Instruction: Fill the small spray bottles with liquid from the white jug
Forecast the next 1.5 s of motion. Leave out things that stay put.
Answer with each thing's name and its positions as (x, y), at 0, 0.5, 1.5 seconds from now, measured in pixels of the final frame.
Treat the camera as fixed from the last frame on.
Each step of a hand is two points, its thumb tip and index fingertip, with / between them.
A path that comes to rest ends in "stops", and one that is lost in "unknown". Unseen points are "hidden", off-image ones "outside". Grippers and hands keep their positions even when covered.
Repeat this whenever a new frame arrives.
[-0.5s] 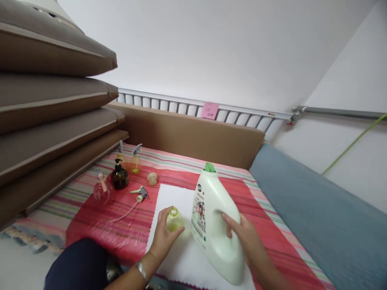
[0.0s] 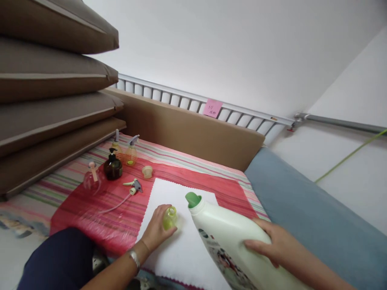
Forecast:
white detergent jug with green spout: (239, 246) (237, 249) (230, 247)
right hand: (243, 237)/(240, 233) (236, 243)/(239, 238) (230, 240)/(232, 234)

